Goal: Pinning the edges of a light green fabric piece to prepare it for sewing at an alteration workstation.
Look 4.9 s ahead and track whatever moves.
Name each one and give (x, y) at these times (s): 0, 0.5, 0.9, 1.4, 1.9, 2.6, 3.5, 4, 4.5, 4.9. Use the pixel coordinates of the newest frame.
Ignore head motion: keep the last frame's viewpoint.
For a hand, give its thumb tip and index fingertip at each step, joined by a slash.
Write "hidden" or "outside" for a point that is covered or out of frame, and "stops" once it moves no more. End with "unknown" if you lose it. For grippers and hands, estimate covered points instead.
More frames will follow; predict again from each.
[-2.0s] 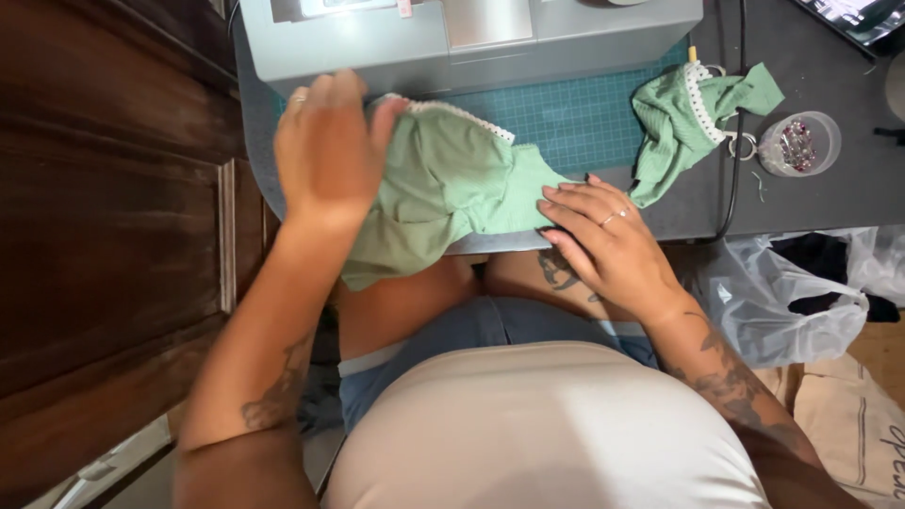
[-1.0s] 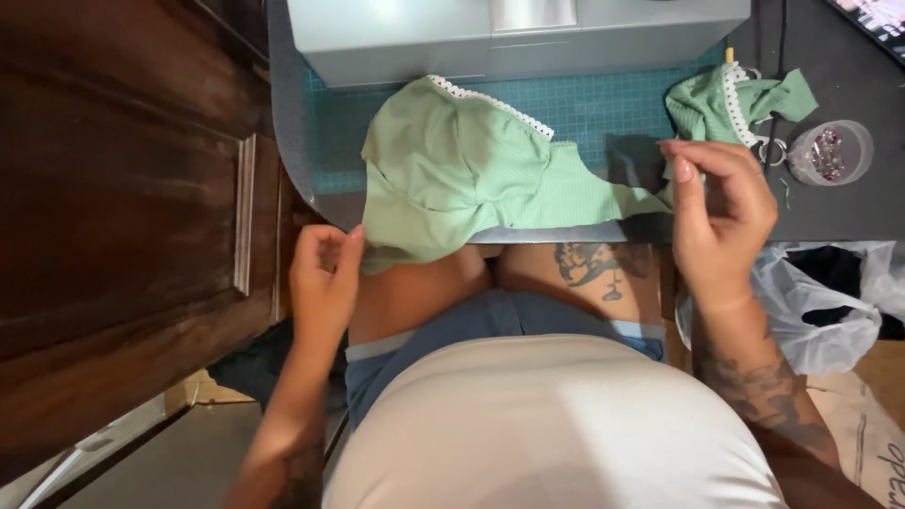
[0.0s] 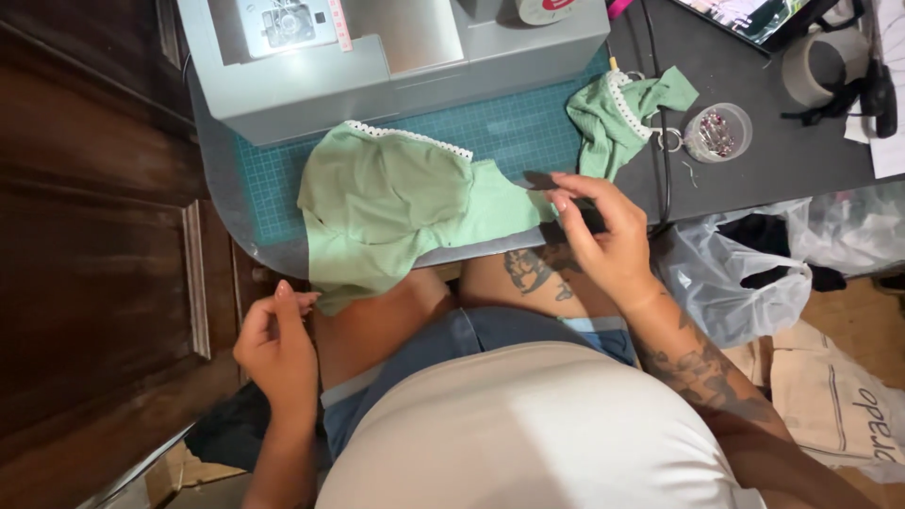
light green fabric piece with white lace trim: (403, 205) (403, 205) (403, 205) (403, 205) (396, 185) (393, 207) (393, 207) (393, 207) (393, 207) (389, 219)
left hand: (284, 281)/(307, 301) (323, 281)/(312, 289) (345, 276)/(336, 267) (333, 182)/(298, 171) (303, 147)/(294, 160) (273, 172)/(276, 172) (351, 290)/(343, 297) (307, 303)/(255, 304) (337, 282)/(303, 280) (353, 251)/(332, 259)
right hand: (558, 198)/(556, 179) (550, 210)/(549, 193) (541, 209)/(540, 192) (441, 165)/(450, 118) (443, 128)/(450, 137) (514, 134)/(512, 114) (671, 125)/(683, 116) (539, 281)/(545, 277) (408, 191)/(415, 136) (374, 173)/(392, 153)

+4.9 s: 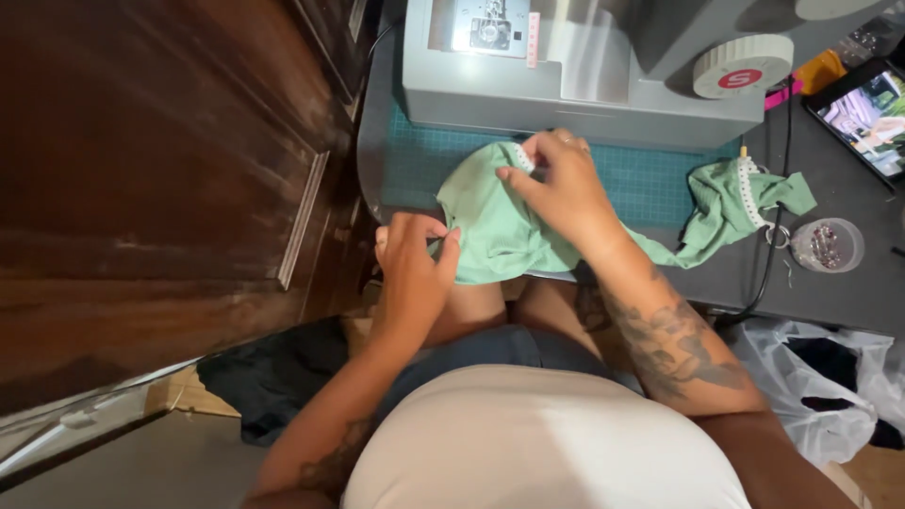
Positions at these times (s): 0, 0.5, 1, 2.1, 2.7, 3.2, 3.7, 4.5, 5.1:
light green fabric piece with white lace trim: (498, 219) (485, 222) (542, 217) (569, 236) (568, 241) (565, 240) (573, 252) (561, 247) (550, 249)
left hand: (460, 235)/(440, 236) (469, 210)/(447, 178) (530, 197)/(528, 148) (556, 254)/(548, 233) (558, 233)/(547, 221) (562, 265)/(557, 264) (570, 282)/(562, 254) (567, 245)/(575, 236) (573, 296)/(549, 221)
right hand: (505, 175)/(526, 163) (504, 282)/(500, 272) (583, 244)/(589, 224) (596, 227)/(611, 224) (581, 259)/(605, 230) (585, 245)/(592, 252) (587, 265)/(598, 275) (559, 265)/(574, 245) (572, 256)/(586, 241)

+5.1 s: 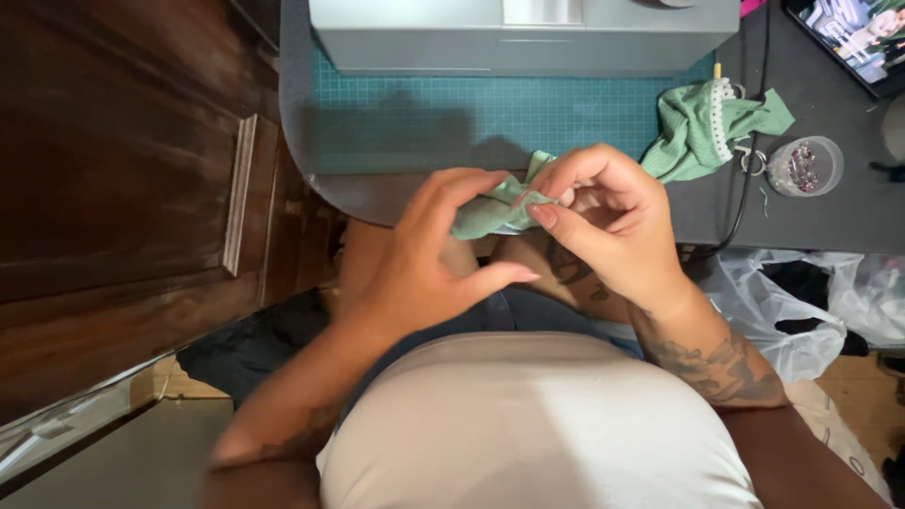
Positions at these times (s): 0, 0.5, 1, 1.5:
light green fabric piece with white lace trim: (503, 208) (480, 210) (511, 198) (441, 199)
left hand: (531, 260)/(496, 178) (418, 188)/(437, 167) (542, 236)/(479, 193) (370, 149)/(394, 123)
right hand: (526, 215)/(541, 197) (533, 199)/(550, 193) (525, 155)/(541, 152) (471, 144)/(478, 123)

